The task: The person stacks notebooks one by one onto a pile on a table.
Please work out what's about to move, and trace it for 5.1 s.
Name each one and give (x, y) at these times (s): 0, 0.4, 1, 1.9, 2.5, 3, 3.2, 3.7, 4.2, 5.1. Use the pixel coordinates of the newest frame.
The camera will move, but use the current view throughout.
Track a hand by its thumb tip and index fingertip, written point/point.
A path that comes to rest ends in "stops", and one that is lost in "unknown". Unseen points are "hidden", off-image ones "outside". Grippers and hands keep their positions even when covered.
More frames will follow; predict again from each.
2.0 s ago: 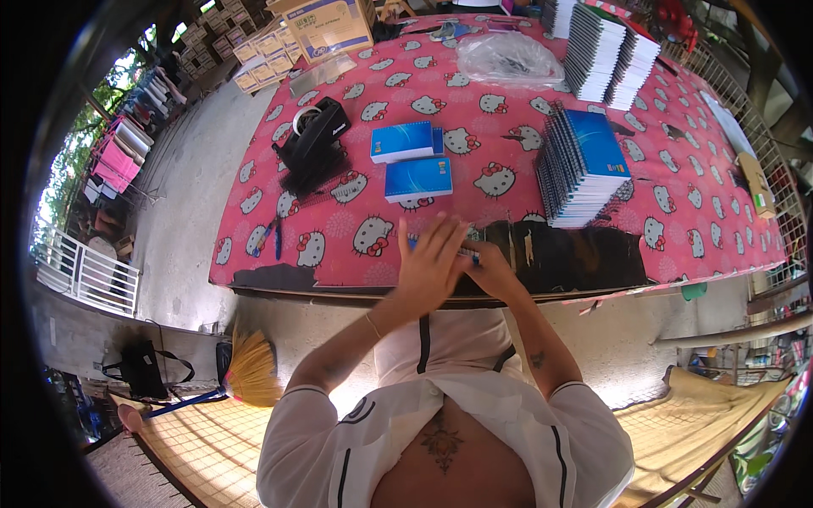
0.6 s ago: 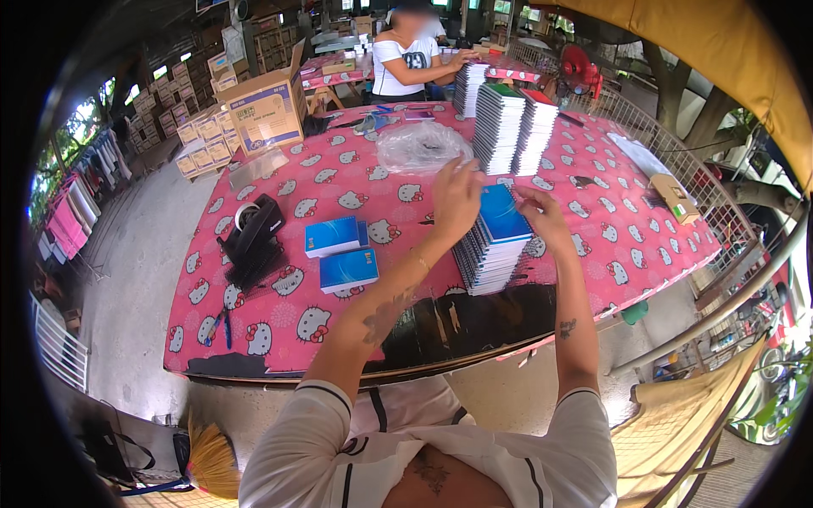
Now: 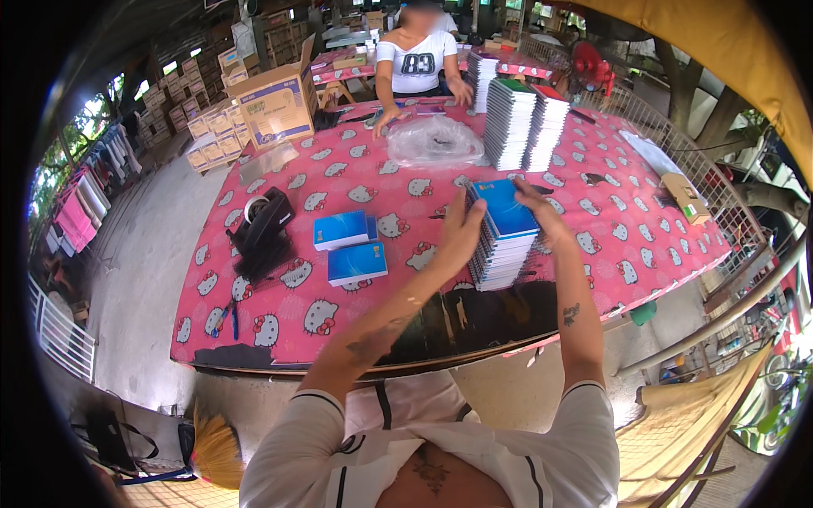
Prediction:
blue notebook: (357, 262) (351, 263) (387, 311) (387, 308) (389, 307) (383, 321) stops
left hand: (487, 208)/(469, 188) (348, 287)/(354, 273) (276, 277)/(271, 271) (347, 306)/(346, 294) (353, 302)/(353, 294) (367, 311)/(367, 302) (363, 310)/(362, 303) (365, 316)/(366, 304) (356, 309)/(362, 307) (373, 318)/(366, 284)
right hand: (519, 194)/(519, 178) (433, 300)/(426, 265) (401, 316)/(399, 300) (402, 313)/(396, 301) (406, 312)/(400, 300) (413, 317)/(407, 306) stops

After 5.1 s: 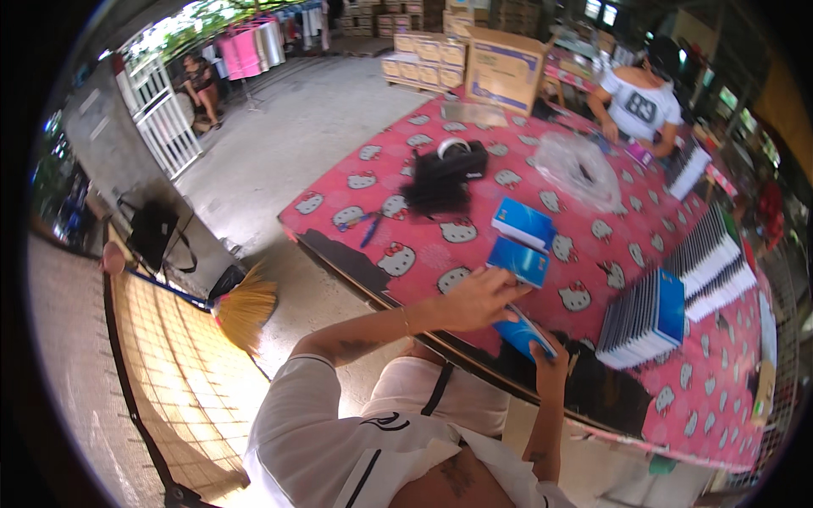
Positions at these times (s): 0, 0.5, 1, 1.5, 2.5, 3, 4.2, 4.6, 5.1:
blue notebook: (523, 334) (518, 337) (520, 344) (523, 333) (525, 339) (512, 331) (526, 340) (526, 346) (669, 245)
left hand: (509, 320)/(525, 289) (509, 318)/(510, 308) (506, 329)/(513, 319) (511, 342)/(522, 295) (517, 361)/(534, 319) (512, 375)/(526, 329) (533, 347)/(535, 340) (533, 348)/(535, 338) (645, 265)/(664, 258)
right hand: (533, 341)/(534, 327) (529, 342)/(529, 327) (532, 349)/(532, 333) (529, 341)/(530, 325) (526, 341)/(528, 325) (518, 341)/(520, 322) (545, 353)/(544, 349) (539, 354)/(543, 353) (659, 337)/(698, 332)

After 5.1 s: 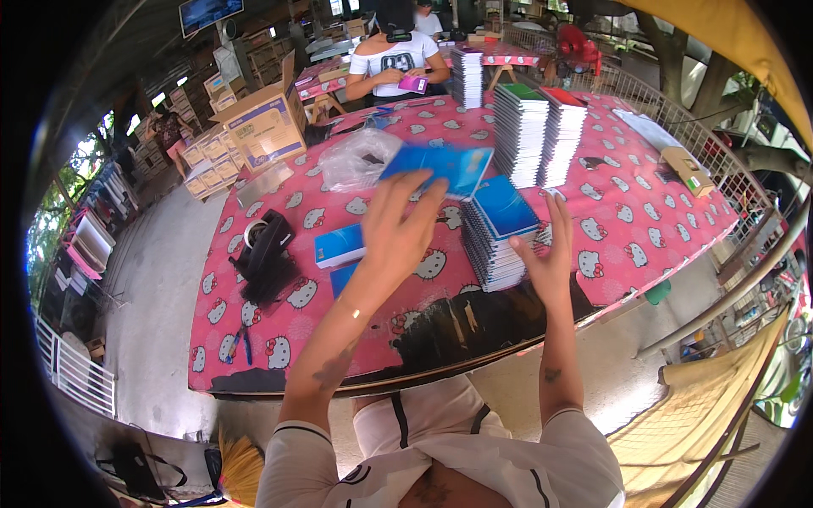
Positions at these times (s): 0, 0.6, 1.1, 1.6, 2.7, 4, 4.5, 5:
blue notebook: (437, 169) (506, 207) (499, 205) stops
blue notebook: (346, 279) (346, 279) (362, 277) (407, 327) (400, 322) (397, 331) (401, 339) (401, 338)
left hand: (432, 202)/(441, 182) (475, 226)/(482, 213) (369, 298)/(369, 282) (289, 288)/(284, 282) (356, 328)/(353, 316) (394, 337)/(365, 302) (390, 336)/(389, 325) (398, 339)/(389, 329)
right hand: (514, 237)/(548, 201) (514, 240)/(535, 206) (426, 330)/(423, 310) (426, 336)/(425, 316) (410, 324)/(403, 312) (407, 330)/(400, 315) (410, 340)/(399, 326) (408, 341)/(399, 328)

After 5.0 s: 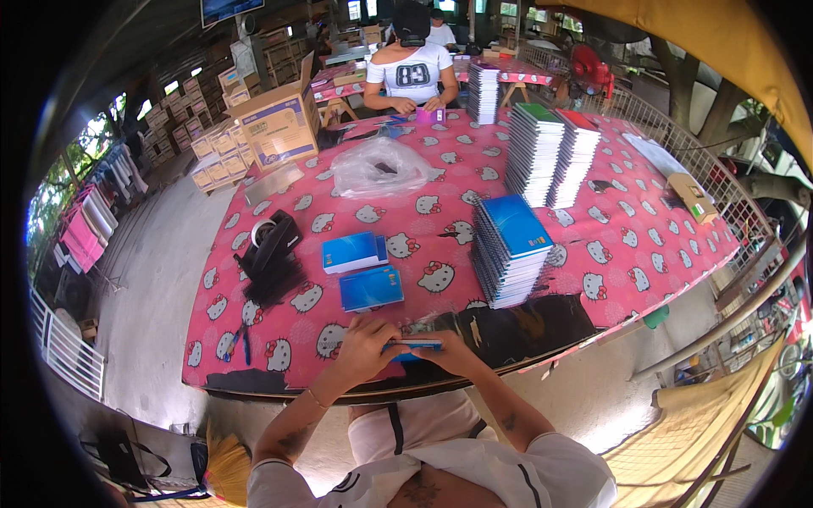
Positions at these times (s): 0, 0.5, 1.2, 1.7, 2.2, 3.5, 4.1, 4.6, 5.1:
blue notebook: (408, 348) (411, 350) (410, 343) (411, 351) (393, 342) (405, 351) (466, 291) (517, 218) (513, 223)
left hand: (405, 349)/(396, 339) (404, 359)/(398, 344) (423, 363)/(398, 321) (432, 347)/(403, 305) (434, 375)/(413, 335) (411, 350)/(408, 336) (460, 285)/(454, 263) (508, 191)/(502, 173) (364, 312)/(366, 298)
right hand: (414, 352)/(405, 338) (416, 356)/(408, 343) (412, 348)/(407, 337) (416, 352)/(409, 339) (412, 353)/(408, 344) (429, 348)/(428, 343) (455, 332)/(477, 272) (532, 219)/(539, 202) (431, 321)/(428, 298)

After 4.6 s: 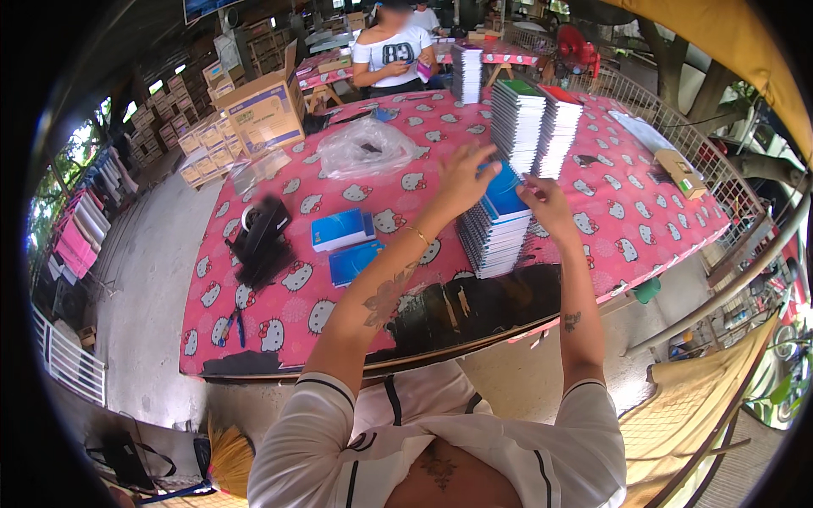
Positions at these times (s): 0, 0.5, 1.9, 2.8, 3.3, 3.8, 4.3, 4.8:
blue notebook: (356, 263) (356, 262) (398, 309) (396, 314) (397, 320) (399, 315) (399, 323) (410, 316)
left hand: (495, 164)/(489, 147) (358, 288)/(359, 274) (357, 312)/(354, 299) (383, 313)/(371, 288) (388, 310)/(384, 303) (406, 331)/(390, 295) (406, 312)/(379, 267) (417, 331)/(406, 296)
right hand: (519, 192)/(526, 176) (421, 290)/(418, 267) (409, 313)/(405, 302) (413, 309)/(410, 299) (415, 316)/(409, 304) (415, 310)/(410, 299) (405, 319)/(400, 308) (414, 316)/(409, 307)

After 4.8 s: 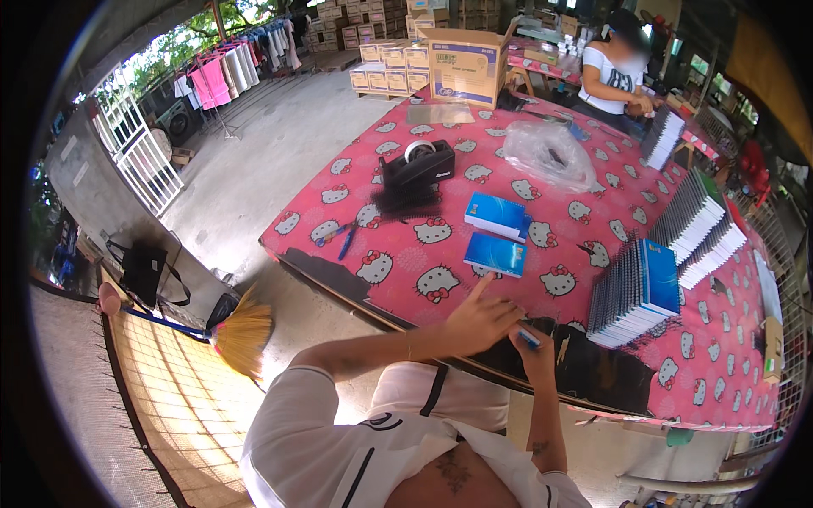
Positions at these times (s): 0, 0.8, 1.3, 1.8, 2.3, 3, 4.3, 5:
blue notebook: (517, 334) (505, 314) (500, 317) (507, 326) (516, 330) (656, 274) stops
blue notebook: (495, 254) (495, 254) (495, 254) (495, 254) (495, 254) (495, 254) (510, 319) (509, 319)
left hand: (508, 348)/(521, 312) (522, 352)/(529, 300) (511, 360)/(523, 314) (514, 330)/(522, 323) (514, 330)/(522, 324) (636, 270)/(648, 272) (448, 249)/(452, 242) (473, 286)/(469, 285)
right hand: (514, 332)/(514, 321) (510, 329)/(510, 314) (504, 331)/(505, 317) (530, 343)/(534, 328) (533, 331)/(543, 329) (651, 302)/(675, 283) (516, 326)/(518, 314) (515, 326)/(517, 314)

